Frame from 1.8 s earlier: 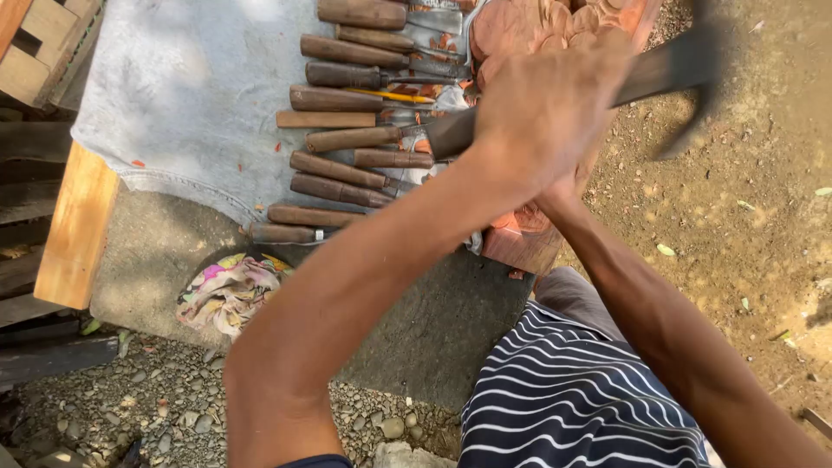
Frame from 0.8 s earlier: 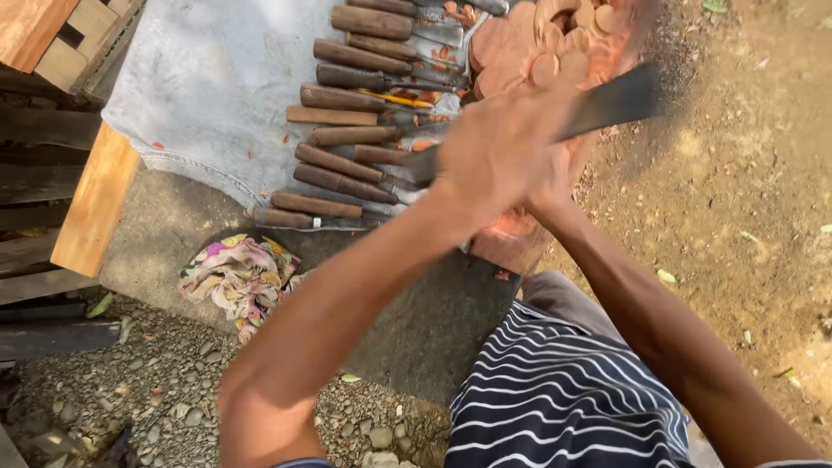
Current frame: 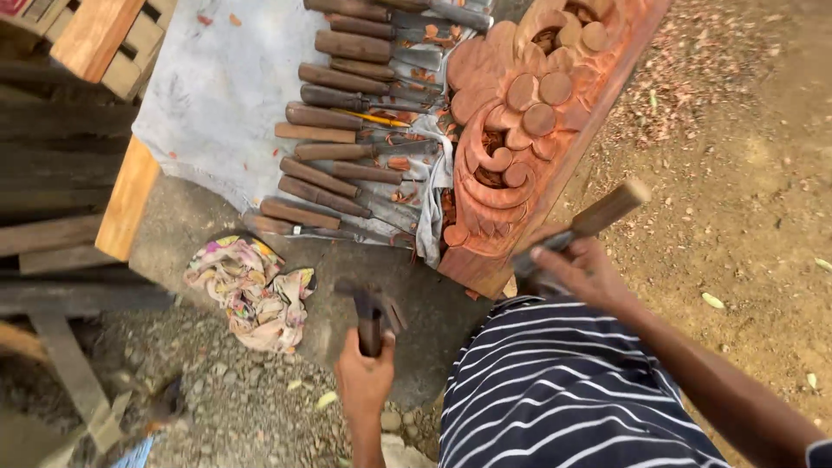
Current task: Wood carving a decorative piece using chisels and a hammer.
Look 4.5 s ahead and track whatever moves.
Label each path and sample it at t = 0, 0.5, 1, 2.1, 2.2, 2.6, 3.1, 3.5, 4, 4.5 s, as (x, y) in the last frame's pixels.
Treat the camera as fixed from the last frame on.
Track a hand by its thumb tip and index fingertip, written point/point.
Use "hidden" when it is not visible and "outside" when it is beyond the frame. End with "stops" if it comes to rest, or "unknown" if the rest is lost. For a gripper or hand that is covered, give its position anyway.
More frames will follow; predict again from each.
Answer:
claw hammer: (369, 325) (394, 316) (377, 313) (304, 306) (348, 282) (410, 231) (419, 209) (423, 218) (454, 166) (460, 204)
wide chisel with wooden handle: (578, 229) (634, 75) (601, 77) (509, 149) hidden hidden hidden hidden hidden hidden
left hand: (391, 332)/(375, 339) (474, 203)/(444, 197) (369, 320)/(350, 312) (396, 281)/(355, 262) (417, 265)/(371, 238) (429, 202)/(429, 175) (436, 170)/(434, 143) (452, 185)/(449, 166) (475, 146)/(486, 113) (458, 195)/(461, 166)
right hand: (538, 254)/(532, 243) (586, 106)/(581, 99) (563, 124)/(558, 118) (456, 185)/(453, 171) (456, 187)/(454, 168) (469, 197)/(467, 169) (455, 199)/(452, 172) (446, 200)/(443, 174) stops

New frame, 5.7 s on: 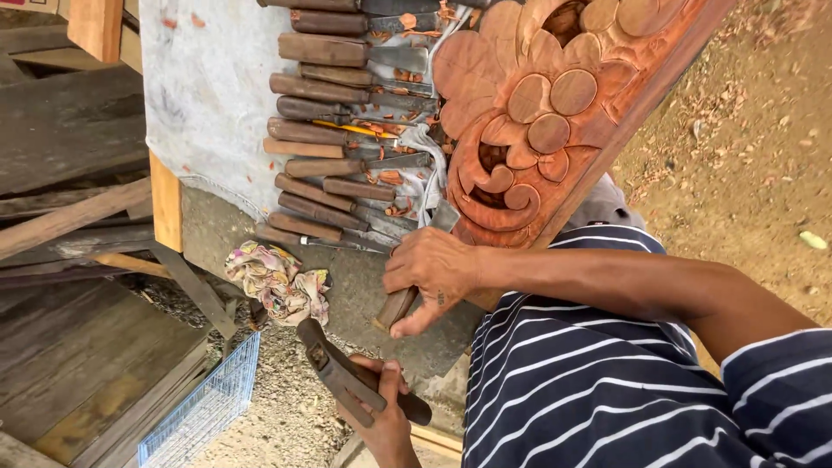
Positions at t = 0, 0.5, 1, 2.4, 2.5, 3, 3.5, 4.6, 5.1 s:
claw hammer: (358, 380) (363, 376) (398, 343) (394, 329) (378, 340) (360, 355) (382, 337) (377, 346) (387, 332)
wide chisel with wooden handle: (416, 270) (426, 264) (421, 261) (419, 251) (420, 260) (541, 200) (466, 299) (460, 279) (497, 192)
left hand: (394, 362)/(383, 368) (400, 359)/(392, 365) (376, 344)/(384, 355) (415, 326)/(405, 336) (406, 329)/(397, 333) (387, 335)/(381, 343) (397, 335)/(378, 337) (317, 313)/(342, 272) (404, 339)/(378, 339)
right hand: (399, 333)/(413, 290) (406, 324)/(416, 284) (406, 316)/(408, 281) (402, 292)/(403, 266) (406, 288)/(406, 261) (490, 242)/(508, 204) (440, 350)/(465, 320) (416, 293)/(442, 281) (469, 203)/(481, 188)

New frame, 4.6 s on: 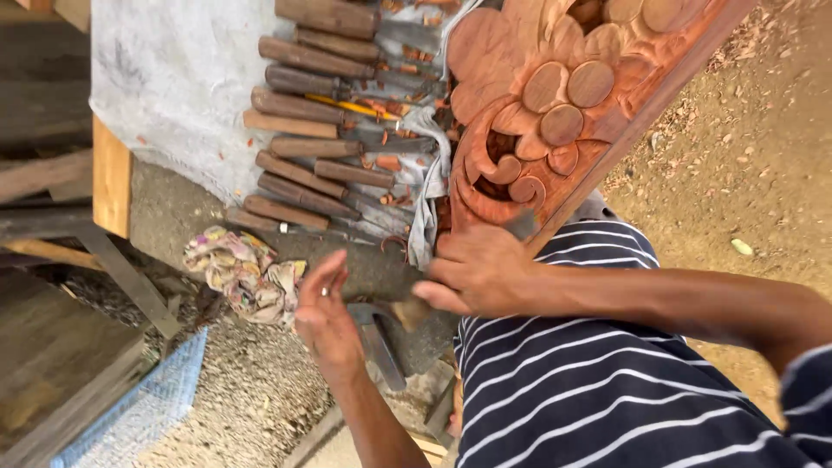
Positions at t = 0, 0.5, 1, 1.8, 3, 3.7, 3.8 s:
claw hammer: (377, 341) (372, 329) (376, 337) (313, 357) (351, 310) (352, 342) (352, 342)
wide chisel with wooden handle: (465, 270) (498, 184) (534, 157) (565, 81) (627, 255) (470, 284) (466, 272)
left hand: (313, 304)/(337, 262) (390, 335)/(362, 336) (393, 346)/(374, 342) (340, 385)/(302, 360) (365, 327)/(347, 313) (465, 330)/(454, 300) (462, 320)/(457, 297)
right hand: (420, 284)/(445, 273) (469, 195)/(482, 180) (506, 174)/(513, 160) (498, 131)/(489, 125) (561, 245)/(564, 246) (474, 341)/(417, 287) (474, 331)/(412, 276)

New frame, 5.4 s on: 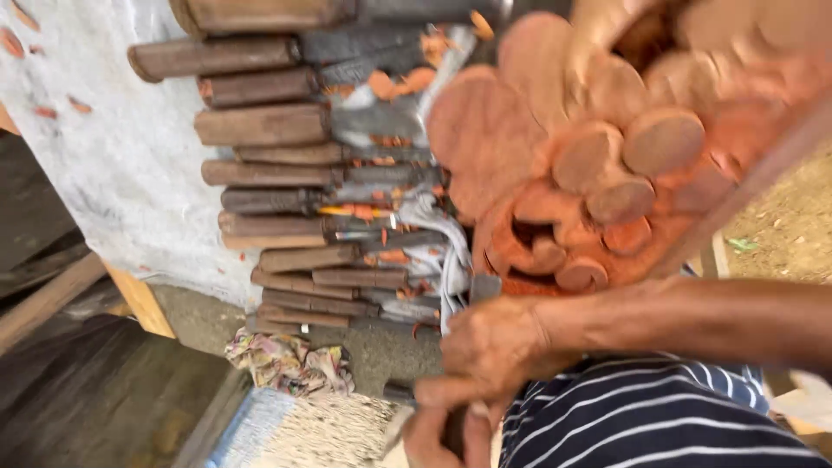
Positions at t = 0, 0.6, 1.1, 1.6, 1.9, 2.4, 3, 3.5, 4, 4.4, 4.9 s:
wide chisel with wooden handle: (473, 364) (458, 345) (548, 424) (467, 368) (462, 367) (459, 362) (458, 358) (460, 364) (491, 398) (467, 360) (462, 358)
right hand: (483, 430)/(430, 392) (468, 410)/(452, 341) outside/(512, 459) (446, 401)/(472, 381) (443, 392)/(457, 375) (433, 391)/(456, 372) (438, 393)/(466, 375) (442, 390)/(461, 372) (463, 431)/(477, 410) (451, 390)/(469, 370) (445, 392)/(463, 372)

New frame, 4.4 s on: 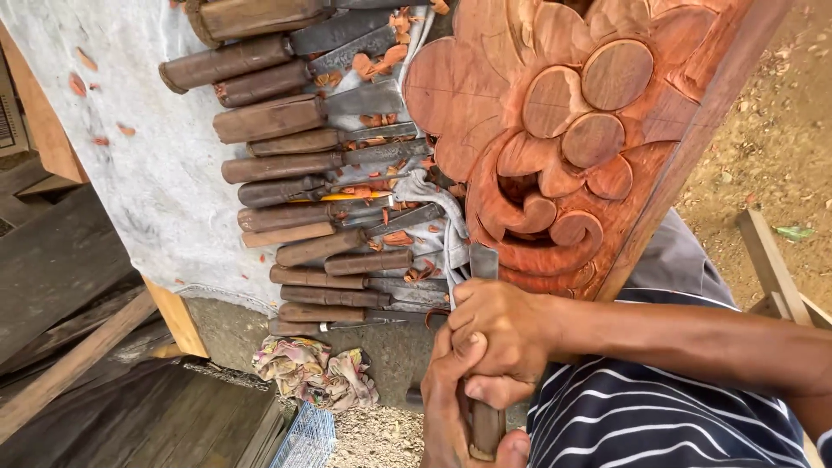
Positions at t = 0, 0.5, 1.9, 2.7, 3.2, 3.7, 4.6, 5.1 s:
wide chisel with wooden handle: (485, 354) (479, 351) (484, 366) (483, 353) (478, 353) (435, 324) (477, 369) (504, 389)
left hand: (519, 431)/(467, 338) (495, 426)/(465, 325) outside/(471, 338) (503, 429)/(467, 336) (496, 430)/(461, 332) (427, 408)/(432, 306) (486, 440)/(465, 338) (478, 414)/(492, 354)
right hand: (471, 384)/(488, 365) (465, 386)/(482, 367) (470, 381)/(491, 366) (469, 376)/(490, 355) (465, 380)/(494, 357) (427, 342)/(445, 333) (466, 380)/(488, 363) (478, 418)/(496, 400)

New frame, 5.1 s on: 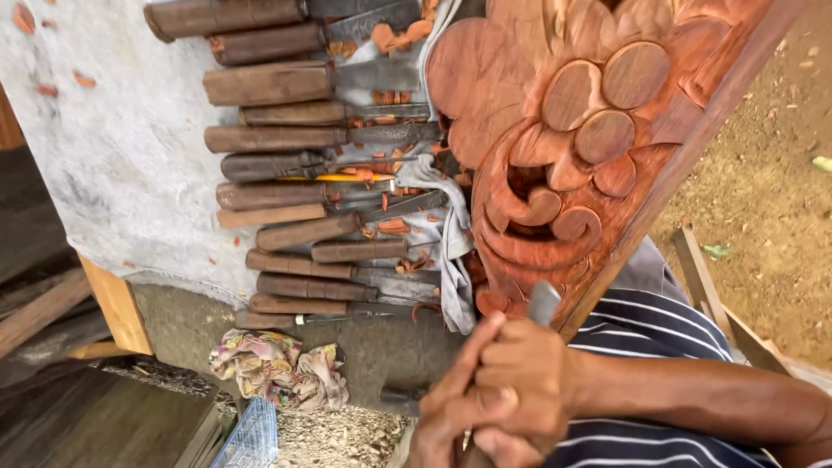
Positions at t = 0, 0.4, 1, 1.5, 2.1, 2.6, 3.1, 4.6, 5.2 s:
wide chisel with wooden handle: (510, 383) (473, 353) (477, 339) (479, 345) (489, 363) (493, 348) (494, 349) (463, 303) (473, 304)
left hand: (488, 408)/(496, 349) (489, 426)/(466, 325) (483, 390)/(470, 310) (469, 351)/(474, 330) (502, 403)/(493, 344) (521, 424)/(480, 326) (473, 353)/(455, 298) (534, 349)/(495, 269) (554, 405)/(498, 309)
right hand: (482, 413)/(499, 396) (460, 369)/(481, 357) (463, 365)/(488, 347) (464, 373)/(490, 356) (472, 398)/(491, 383) (480, 373)/(504, 349) (484, 383)/(506, 360) (446, 302)/(463, 298) (461, 316)/(472, 307)

